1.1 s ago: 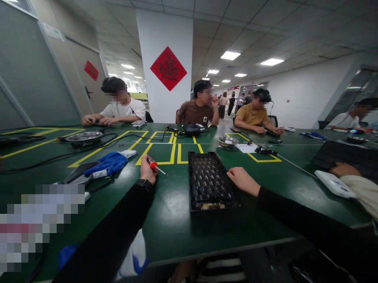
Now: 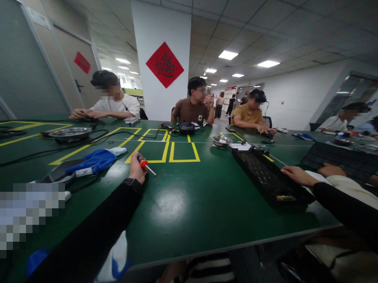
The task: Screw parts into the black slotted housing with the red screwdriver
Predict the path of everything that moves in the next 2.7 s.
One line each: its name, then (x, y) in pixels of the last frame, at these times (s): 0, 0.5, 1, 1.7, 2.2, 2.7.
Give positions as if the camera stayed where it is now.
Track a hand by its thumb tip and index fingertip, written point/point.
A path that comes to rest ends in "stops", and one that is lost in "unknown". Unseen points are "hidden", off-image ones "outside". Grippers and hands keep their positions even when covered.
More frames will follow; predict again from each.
right hand: (283, 172)/(282, 175) (279, 172)/(276, 168) (278, 195)/(278, 194) (278, 196)/(277, 195) (278, 197)/(275, 195) (278, 197)/(273, 193)

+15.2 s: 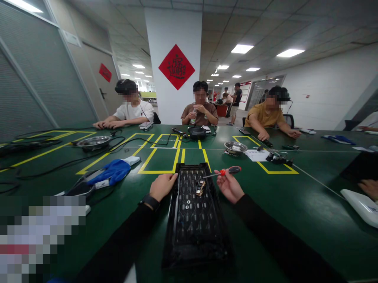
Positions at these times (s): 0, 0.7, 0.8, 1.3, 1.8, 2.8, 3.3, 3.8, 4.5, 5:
red and black screwdriver: (223, 172) (234, 173) (231, 175) (220, 189) (221, 185) stops
black slotted housing: (195, 210) (194, 207) (194, 206) (195, 201) (196, 200) stops
small brown circuit board: (201, 188) (201, 188) (201, 188) (201, 188) (201, 188) (201, 188) (201, 188) (203, 185) (202, 185) (195, 208)
right hand: (226, 170)/(224, 171) (227, 174)/(232, 169) (225, 176)/(227, 171) (222, 186)/(216, 185) (225, 186)/(216, 184) (226, 183)/(218, 181) (212, 178)/(208, 172) (204, 187)/(200, 182) (211, 183)/(201, 178) (207, 198)/(197, 193)

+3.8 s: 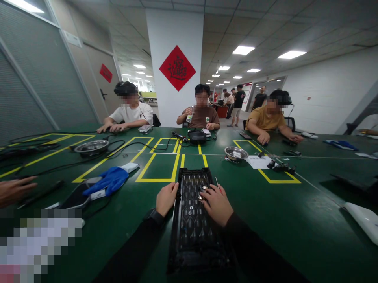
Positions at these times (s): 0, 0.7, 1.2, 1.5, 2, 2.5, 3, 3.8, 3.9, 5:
small brown circuit board: (203, 194) (201, 194) (194, 221) (193, 233) (192, 245) (190, 257) (190, 259) stops
right hand: (204, 201)/(200, 194) (210, 198)/(201, 191) (207, 217)/(196, 211) (204, 231)/(193, 225) (205, 246)/(197, 241) (202, 255)/(195, 253) (200, 256)/(194, 255) (199, 256)/(193, 254) (199, 257)/(192, 255) (199, 250)/(192, 250)

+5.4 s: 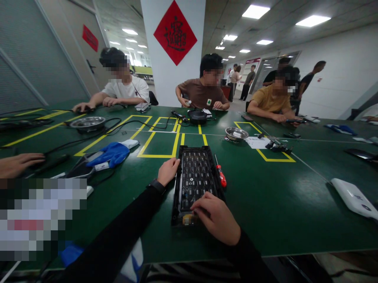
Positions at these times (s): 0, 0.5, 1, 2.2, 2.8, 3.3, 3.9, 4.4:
small brown circuit board: (188, 219) (188, 218) (188, 218) (188, 227) (188, 224) (187, 225) (188, 225) (190, 228)

